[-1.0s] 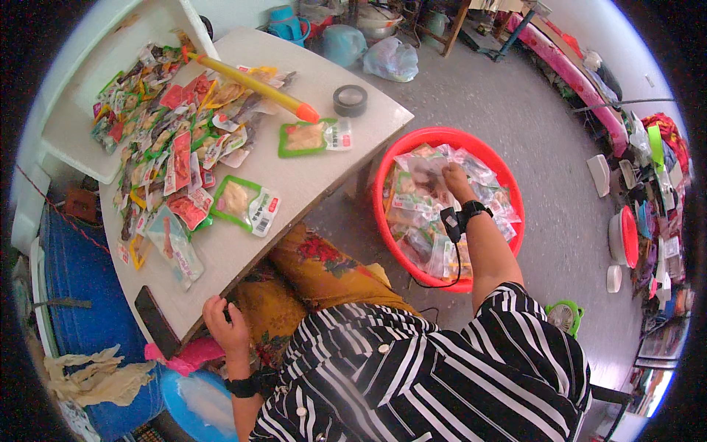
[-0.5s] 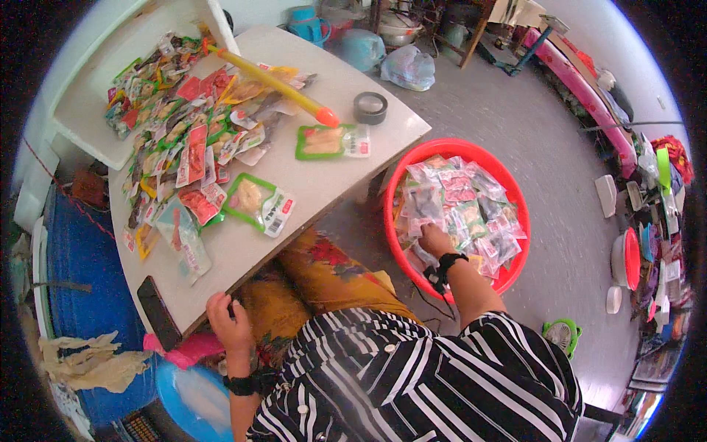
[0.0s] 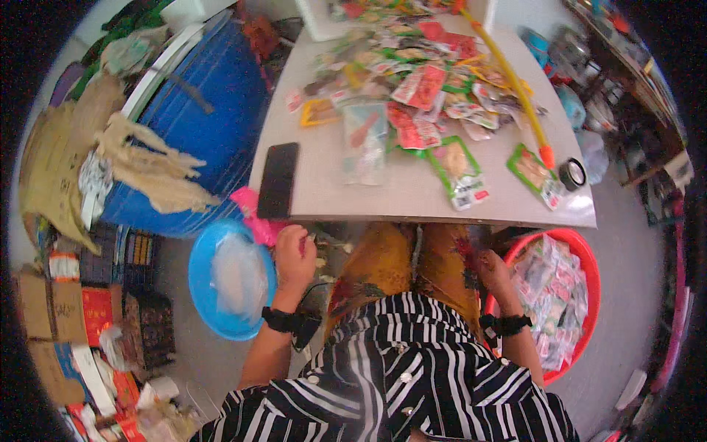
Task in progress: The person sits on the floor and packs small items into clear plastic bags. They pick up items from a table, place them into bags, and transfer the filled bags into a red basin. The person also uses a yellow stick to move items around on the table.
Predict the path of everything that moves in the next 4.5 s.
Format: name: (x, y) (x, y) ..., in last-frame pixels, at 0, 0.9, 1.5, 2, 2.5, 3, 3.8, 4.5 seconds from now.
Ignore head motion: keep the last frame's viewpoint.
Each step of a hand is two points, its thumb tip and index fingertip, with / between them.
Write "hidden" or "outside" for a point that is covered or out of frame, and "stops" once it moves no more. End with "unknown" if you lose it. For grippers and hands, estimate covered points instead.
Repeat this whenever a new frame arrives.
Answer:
clear plastic bag: hidden (239, 270) (231, 269) (350, 208) (329, 205) (359, 200) (359, 201) (388, 219)
left hand: (308, 239)/(302, 232) (261, 292)/(257, 293) (212, 257)/(208, 248) (344, 174)/(346, 163) (470, 227)/(526, 186) unknown
right hand: (477, 264)/(476, 258) (444, 254)/(444, 243) (433, 263)/(431, 254) (377, 231)/(381, 197) (400, 187)/(400, 191) (402, 192)/(403, 194) (402, 191)/(404, 193) (408, 186)/(405, 189)

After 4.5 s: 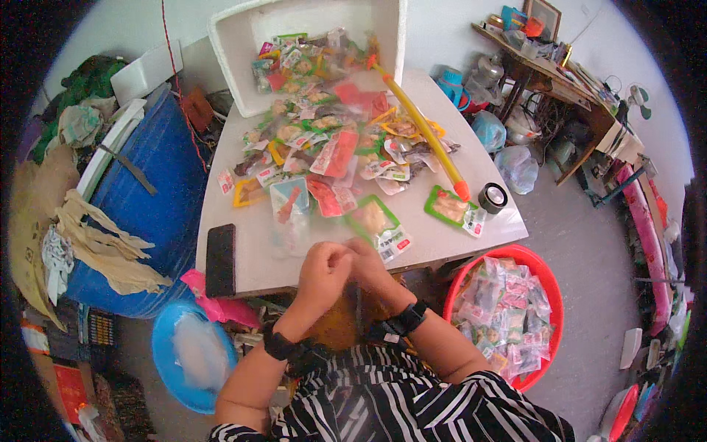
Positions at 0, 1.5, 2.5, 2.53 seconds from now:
green-edged snack packet: (379, 227) (380, 215) (370, 252) (370, 252)
clear plastic bag: (326, 283) (305, 243) (363, 254) (363, 254)
left hand: (350, 259)/(342, 251) (330, 265)/(322, 240) (343, 263)/(335, 245) (343, 263)/(335, 246)
right hand: (340, 249)/(339, 252) (380, 229)/(390, 213) (392, 245)/(395, 234) (391, 246)/(393, 236)

